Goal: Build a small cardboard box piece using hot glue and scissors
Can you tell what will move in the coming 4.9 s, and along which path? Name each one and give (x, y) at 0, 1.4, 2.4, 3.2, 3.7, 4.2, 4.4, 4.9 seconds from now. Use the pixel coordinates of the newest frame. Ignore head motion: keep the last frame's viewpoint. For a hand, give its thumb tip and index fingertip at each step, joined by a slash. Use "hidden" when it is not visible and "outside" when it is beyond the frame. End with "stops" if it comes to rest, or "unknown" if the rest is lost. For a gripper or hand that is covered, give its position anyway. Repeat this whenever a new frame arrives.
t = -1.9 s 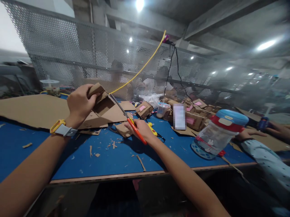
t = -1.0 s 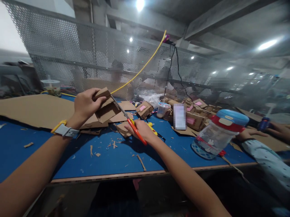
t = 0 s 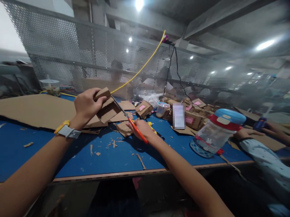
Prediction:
small cardboard box piece: (106, 107) (104, 109) (96, 108) (102, 110) (102, 110) (96, 111) stops
right hand: (123, 124)/(132, 130) (123, 128)/(129, 128) (120, 128)/(127, 129) (124, 126)/(128, 128) (123, 126)/(130, 128) (121, 128)/(130, 128) stops

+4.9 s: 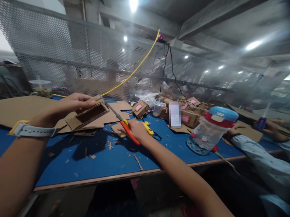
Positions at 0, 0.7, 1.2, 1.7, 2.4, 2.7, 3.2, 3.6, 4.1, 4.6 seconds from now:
small cardboard box piece: (89, 114) (88, 114) (103, 97) (105, 98) (116, 97) (119, 93) (117, 88) (120, 94) (121, 95) (115, 94)
scissors with orange and yellow handles: (122, 122) (122, 122) (128, 114) (130, 113) (131, 112) (129, 114) (126, 114) (131, 113) (132, 114) (128, 115)
left hand: (98, 105)/(95, 108) (100, 103)/(95, 106) (117, 88)/(111, 87) (116, 88)/(107, 85) (117, 89)/(115, 84) (114, 90)/(115, 83) (110, 87)/(106, 81) (114, 89)/(116, 82) (119, 89)/(119, 84) (113, 87)/(116, 85)
right hand: (116, 130)/(126, 127) (120, 126)/(125, 125) (121, 119)/(128, 120) (121, 118)/(130, 123) (126, 115)/(129, 124) (121, 119)/(130, 120) (118, 122)/(134, 118) (124, 118)/(136, 117) (124, 118)/(135, 120) (120, 129)/(127, 123)

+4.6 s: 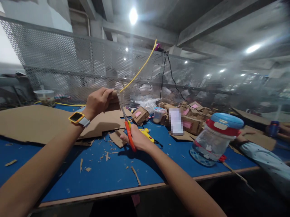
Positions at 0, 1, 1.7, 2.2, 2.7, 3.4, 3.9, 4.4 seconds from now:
scissors with orange and yellow handles: (127, 122) (130, 122) (133, 120) (146, 115) (143, 115) (134, 120) stops
right hand: (118, 138)/(126, 131) (123, 128)/(131, 130) (121, 126)/(128, 135) (132, 117)/(138, 125) (128, 118)/(133, 120) (126, 122)/(132, 130) (126, 123)/(133, 132) (127, 123)/(136, 131)

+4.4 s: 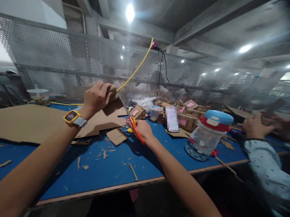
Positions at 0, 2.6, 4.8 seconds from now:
small cardboard box piece: (112, 102) (96, 125) (105, 138)
scissors with orange and yellow handles: (131, 119) (125, 122) hidden
left hand: (110, 93)/(111, 89) (95, 116)/(95, 118) (105, 116)/(103, 116)
right hand: (124, 122)/(133, 129) (118, 125)/(124, 134) unknown

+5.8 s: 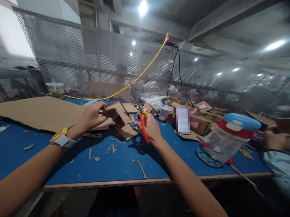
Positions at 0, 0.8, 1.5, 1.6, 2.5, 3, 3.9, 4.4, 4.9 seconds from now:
small cardboard box piece: (113, 123) (110, 106) (111, 109) (111, 109) (110, 109) (110, 108) (105, 100) (93, 98) (88, 95)
scissors with orange and yellow handles: (141, 116) (135, 119) (136, 120) (136, 120) (136, 123) (134, 124) (128, 126) (128, 125) (124, 127)
right hand: (131, 121)/(141, 119) (132, 124)/(142, 120) (134, 123)/(145, 124) (134, 124)/(144, 124) (136, 125)/(142, 124) (136, 127)/(139, 128) (122, 135)/(130, 133) (125, 129)/(130, 140) (122, 135)/(127, 142)

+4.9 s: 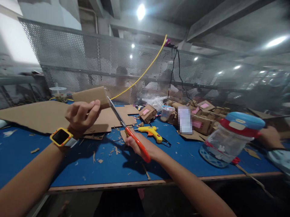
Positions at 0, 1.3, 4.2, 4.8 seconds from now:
scissors with orange and yellow handles: (127, 129) hidden (130, 131) (185, 153)
left hand: (98, 105)/(100, 104) (100, 103)/(102, 103) (95, 99)/(93, 100) (95, 104)/(93, 97)

